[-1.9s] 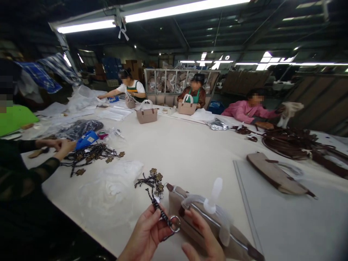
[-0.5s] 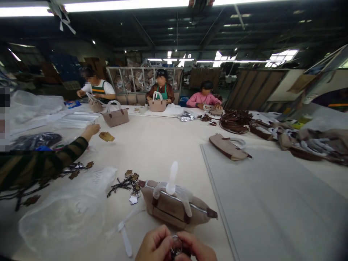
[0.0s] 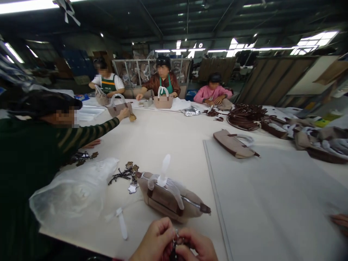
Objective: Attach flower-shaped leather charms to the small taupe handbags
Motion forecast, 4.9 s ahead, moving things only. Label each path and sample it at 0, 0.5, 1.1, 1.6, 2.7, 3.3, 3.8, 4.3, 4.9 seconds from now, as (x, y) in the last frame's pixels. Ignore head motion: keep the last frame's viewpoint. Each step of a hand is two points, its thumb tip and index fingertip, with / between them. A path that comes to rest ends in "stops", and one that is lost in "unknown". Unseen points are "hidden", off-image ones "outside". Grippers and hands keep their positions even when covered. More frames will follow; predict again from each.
small taupe handbag with wrapped handles: (171, 198) (172, 194) (172, 198) (168, 194) stops
leopard-print flower charm with ring and cord: (176, 248) (186, 238) (187, 238) (177, 237) (180, 228) (178, 236) (179, 231) (177, 225) (175, 221)
left hand: (178, 229)/(170, 238) (183, 202)/(183, 201) (180, 211)/(180, 202) (175, 215)/(171, 222) (182, 210)/(175, 215) (179, 216)/(176, 215) (182, 205)/(183, 207) (181, 201)/(179, 199) (181, 199)/(179, 200)

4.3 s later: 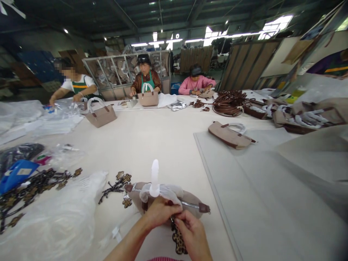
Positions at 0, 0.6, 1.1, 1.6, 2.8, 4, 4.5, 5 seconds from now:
small taupe handbag with wrapped handles: (165, 202) (164, 200) (163, 200) (162, 203) (160, 202) (166, 209) stops
leopard-print flower charm with ring and cord: (178, 236) (176, 231) (180, 230) (175, 226) (176, 220) (175, 228) stops
white strip of plastic tag fasteners: (117, 235) (117, 235) (117, 235) (117, 235) (117, 235) (117, 235) (84, 254) outside
left hand: (179, 210)/(176, 209) (179, 208)/(177, 209) (181, 203)/(179, 208) (182, 200)/(179, 206) (181, 204)/(179, 207) (129, 251)/(133, 257) (110, 234)/(117, 226) (98, 259)/outside
right hand: (176, 218)/(177, 226) (175, 215)/(177, 222) (181, 212)/(181, 219) (178, 210)/(178, 216) (184, 211)/(181, 217) unknown

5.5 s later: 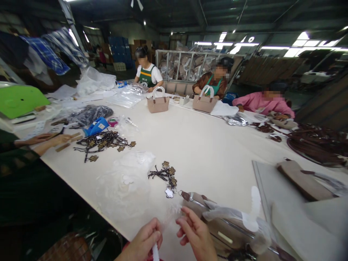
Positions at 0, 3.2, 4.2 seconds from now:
leopard-print flower charm with ring and cord: (239, 256) outside outside
white strip of plastic tag fasteners: (156, 249) (164, 218) (164, 218)
left hand: (164, 232)/(159, 238) outside/(242, 260) outside
right hand: (180, 217)/(179, 208) outside outside

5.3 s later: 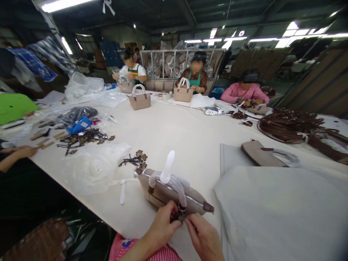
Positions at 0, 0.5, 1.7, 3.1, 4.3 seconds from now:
left hand: (177, 226)/(177, 217) (177, 203)/(178, 213) (172, 207)/(175, 209) (180, 210)/(176, 209) (180, 200)/(177, 199)
right hand: (188, 220)/(187, 227) (187, 217)/(185, 220) (185, 198)/(185, 205) (182, 203)/(181, 209) (183, 202)/(178, 194)

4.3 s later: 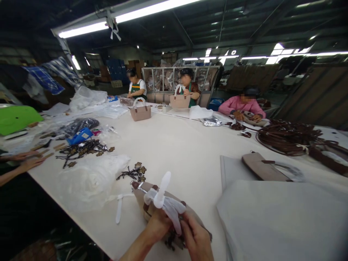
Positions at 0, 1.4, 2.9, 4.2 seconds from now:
leopard-print flower charm with ring and cord: (175, 239) (184, 235) (183, 247) (183, 247)
left hand: (180, 219)/(176, 218) (182, 227)/(185, 229) (184, 245)/(189, 251) (180, 242)/(182, 249)
right hand: (183, 221)/(178, 213) (195, 230)/(190, 227) (190, 248)/(187, 254) (188, 244)/(184, 249)

